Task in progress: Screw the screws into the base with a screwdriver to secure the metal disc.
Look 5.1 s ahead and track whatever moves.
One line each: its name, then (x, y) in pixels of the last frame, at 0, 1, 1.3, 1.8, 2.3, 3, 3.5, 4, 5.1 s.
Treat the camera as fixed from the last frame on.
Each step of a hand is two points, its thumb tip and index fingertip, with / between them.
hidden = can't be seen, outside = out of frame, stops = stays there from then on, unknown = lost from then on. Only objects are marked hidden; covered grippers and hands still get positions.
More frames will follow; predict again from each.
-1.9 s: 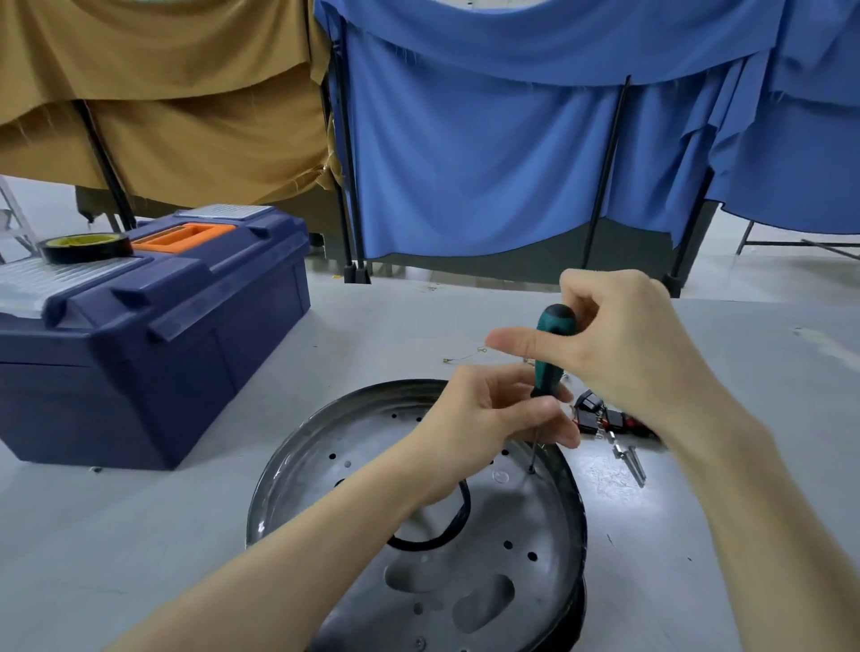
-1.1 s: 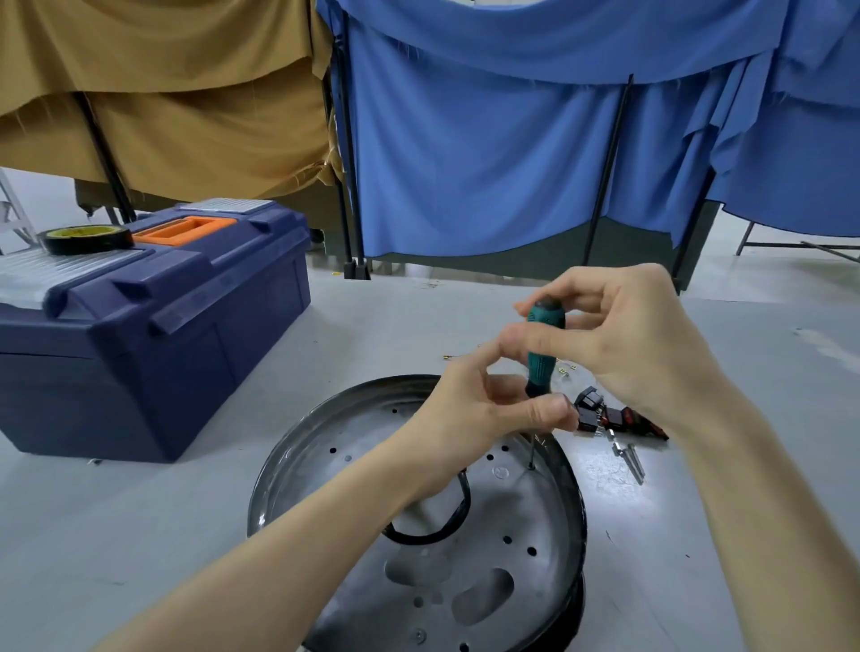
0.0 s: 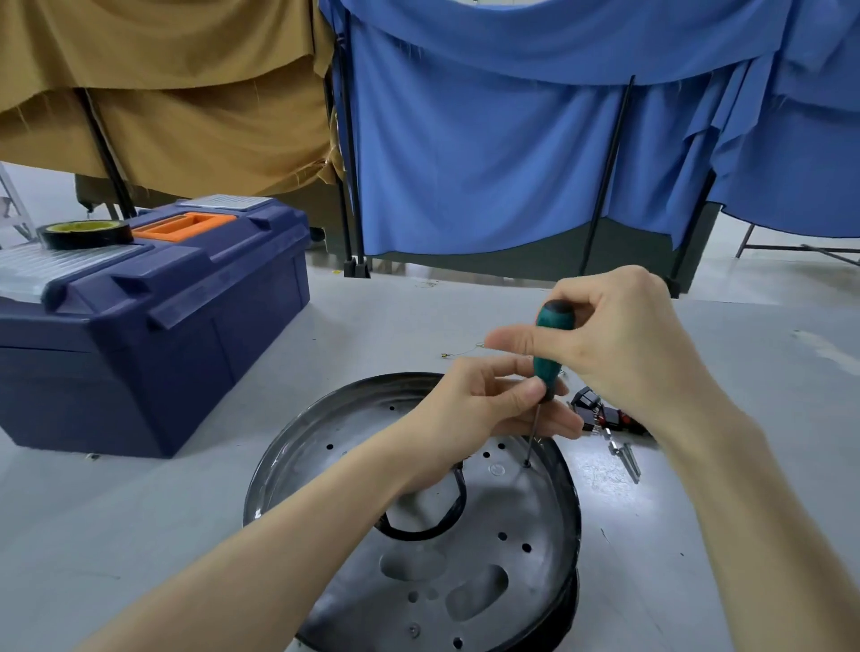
green-handled screwdriver: (546, 370) (549, 378) (544, 370) (549, 371) (528, 366) (542, 366) (549, 369) (545, 368) (542, 371)
left hand: (536, 381)/(557, 395) (537, 383)/(570, 396) (545, 382)/(558, 386) (547, 395)/(563, 398) (528, 387)/(540, 383) (541, 380)/(554, 381) (556, 391)/(561, 389) (547, 393)/(541, 385) (540, 387)/(566, 393)
right hand: (486, 338)/(540, 342) (508, 338)/(519, 338) (492, 337)/(518, 338) (517, 322)/(514, 322) (501, 330)/(518, 315) (530, 336)/(518, 300) (510, 333)/(538, 319) (504, 337)/(562, 318) (498, 336)/(524, 327)

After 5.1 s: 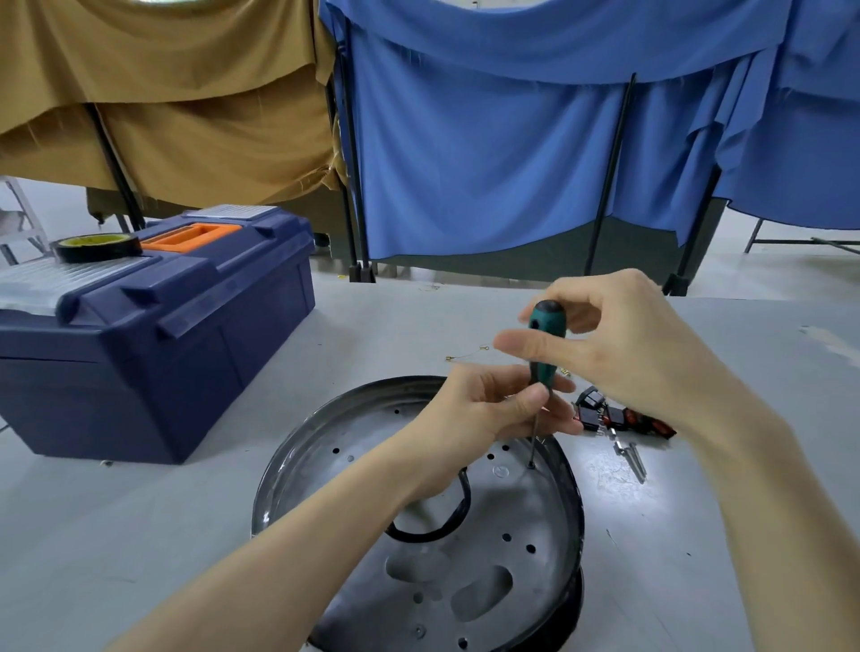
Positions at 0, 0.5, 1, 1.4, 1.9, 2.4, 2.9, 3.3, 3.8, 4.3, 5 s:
green-handled screwdriver: (542, 372) (534, 365) (551, 381) (544, 374) (562, 385) (555, 372) (557, 372) (667, 319) (612, 435) (629, 437) (643, 434)
round black base with metal disc: (421, 516) (421, 516) (421, 516) (421, 516) (421, 516) (421, 516) (421, 516) (421, 516) (421, 516) (419, 517) (417, 486)
left hand: (540, 389)/(566, 394) (529, 380)/(562, 387) (535, 381)/(568, 397) (532, 381)/(559, 390) (540, 377)/(575, 402) (553, 386)/(570, 387) (546, 382)/(560, 379) (521, 455)/(522, 451) (530, 443)/(526, 446) (553, 447)/(534, 472) (550, 481)/(548, 485)
right hand: (495, 340)/(523, 330) (512, 363)/(512, 325) (518, 353)/(509, 324) (521, 344)/(515, 310) (527, 357)/(511, 325) (526, 333)/(530, 331) (502, 318)/(598, 331) (678, 208)/(709, 278) (536, 388)/(563, 401) (540, 390)/(560, 414) (557, 381)/(575, 409)

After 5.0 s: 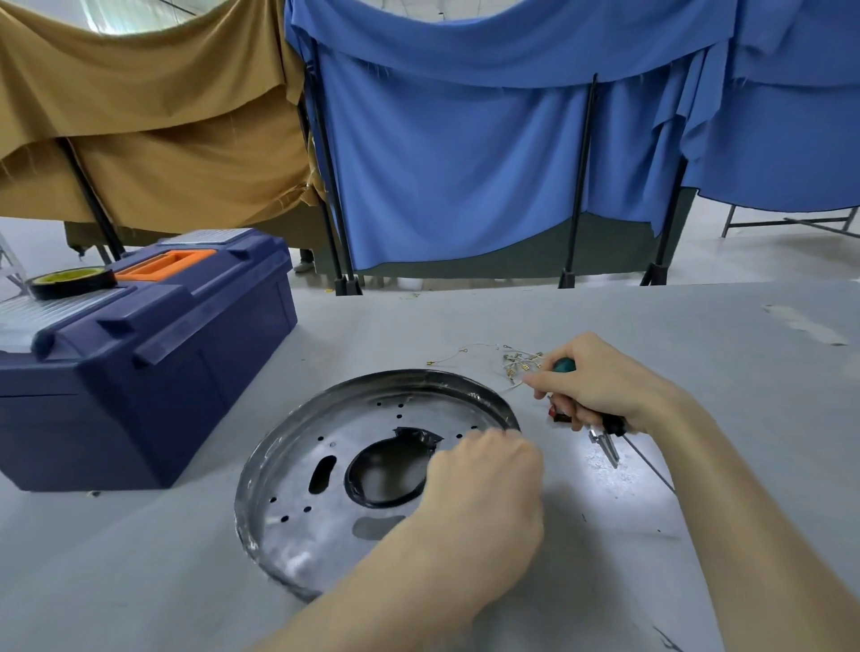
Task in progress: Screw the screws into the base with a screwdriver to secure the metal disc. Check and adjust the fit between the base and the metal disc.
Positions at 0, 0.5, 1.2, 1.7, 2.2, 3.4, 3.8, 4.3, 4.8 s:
green-handled screwdriver: (609, 421) (607, 429) (592, 469) (600, 439) (591, 423) (556, 427) (554, 440) (578, 420) (556, 439)
round black base with metal disc: (387, 487) (361, 444) (361, 441) (398, 395) (402, 343) (386, 406) (379, 416) (375, 429) (375, 434)
left hand: (519, 472)/(516, 475) (486, 412)/(468, 410) (478, 420)/(456, 419) (456, 332)/(441, 345) (342, 274)/(363, 275) (287, 375)/(306, 375) (280, 377)/(295, 374) (276, 396)/(289, 390) (273, 400)/(282, 401)
right hand: (526, 377)/(546, 402) (525, 401)/(535, 410) (521, 486)/(525, 480) (528, 434)/(569, 442) (500, 346)/(507, 378) (480, 348)/(508, 391) (495, 342)/(482, 396) (557, 382)/(547, 381) (518, 427)/(525, 405)

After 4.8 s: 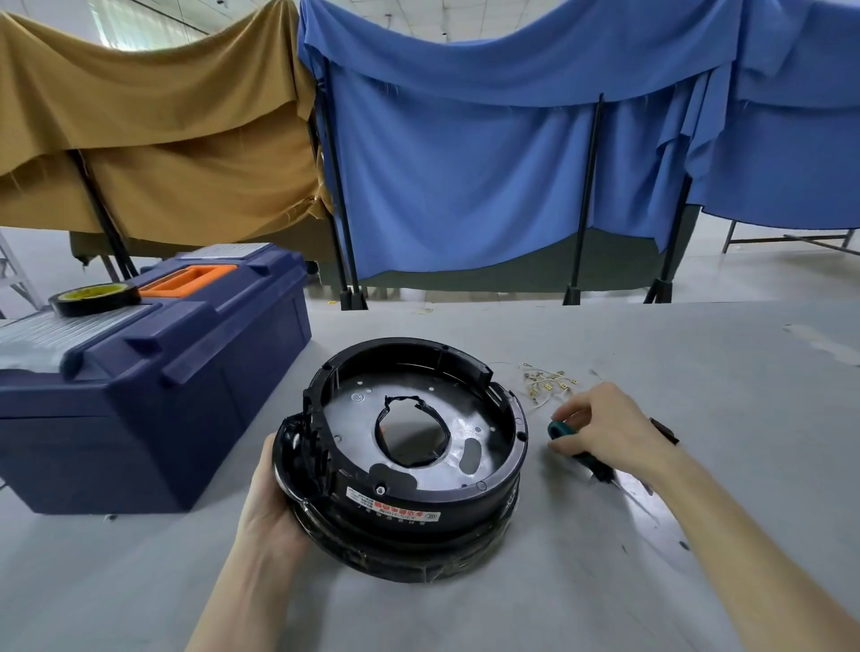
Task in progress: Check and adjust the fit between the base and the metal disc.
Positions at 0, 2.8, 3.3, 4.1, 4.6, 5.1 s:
green-handled screwdriver: (593, 464) (567, 470) stops
round black base with metal disc: (406, 457) (420, 476) (424, 475) (432, 441) (447, 417) (429, 391)
silver screw: hidden hidden hidden hidden (292, 360) (346, 354)
right hand: (547, 450)/(553, 426) (496, 386)/(488, 392) (497, 384)/(484, 385) (510, 377)/(499, 373) (524, 368)/(509, 347) (506, 363)/(491, 342)

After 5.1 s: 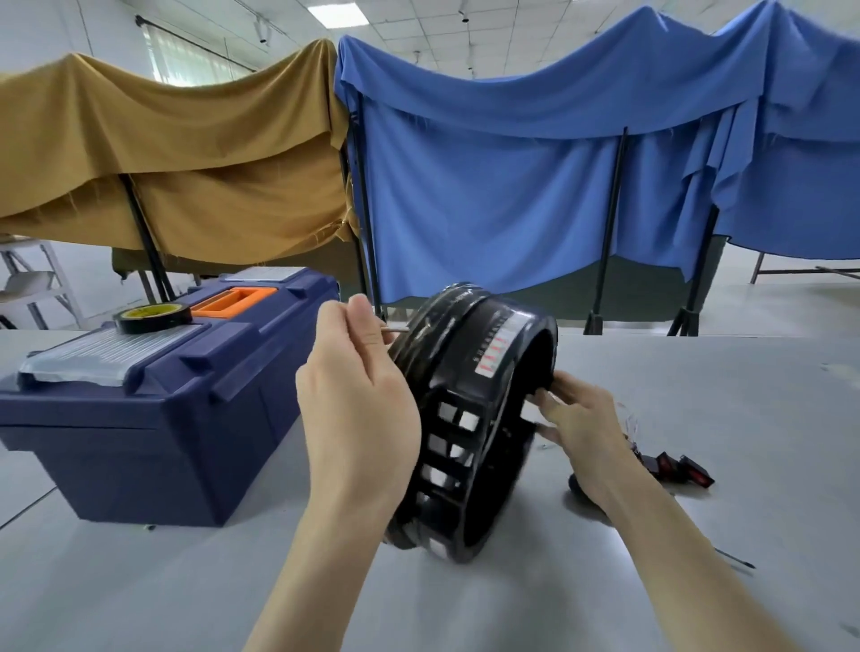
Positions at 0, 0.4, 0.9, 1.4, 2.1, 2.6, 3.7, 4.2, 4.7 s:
round black base with metal disc: (464, 421) (441, 418) (446, 458) (451, 474) (467, 470) (468, 475) (471, 466) (454, 431) (445, 440)
silver screw: (387, 383) (452, 381) (535, 496) hidden hidden hidden hidden hidden hidden
left hand: (346, 296)/(380, 345) (426, 354)/(426, 388) (527, 454)/(502, 493) (534, 452)/(523, 497) (544, 491)/(509, 542) (540, 501)/(511, 567) (552, 489)/(550, 493) (452, 382)/(447, 386) (404, 376)/(422, 383)
right hand: (536, 395)/(521, 373) (539, 343)/(482, 384) (555, 397)/(501, 418) (561, 424)/(507, 436) (583, 420)/(512, 433) (583, 429)/(523, 442) (592, 423)/(527, 432) (539, 377)/(480, 359) (498, 389)/(456, 338)

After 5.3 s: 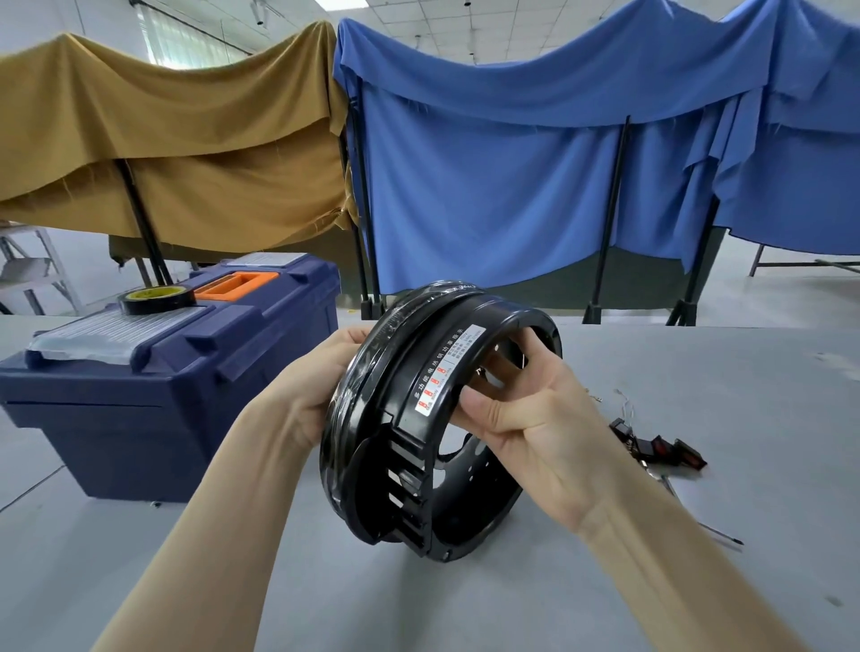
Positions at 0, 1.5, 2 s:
left hand: (409, 362)/(410, 363) (414, 334)/(420, 350) (408, 310)/(431, 331)
right hand: (447, 408)/(448, 320) (449, 395)/(463, 318) (445, 385)/(464, 311)

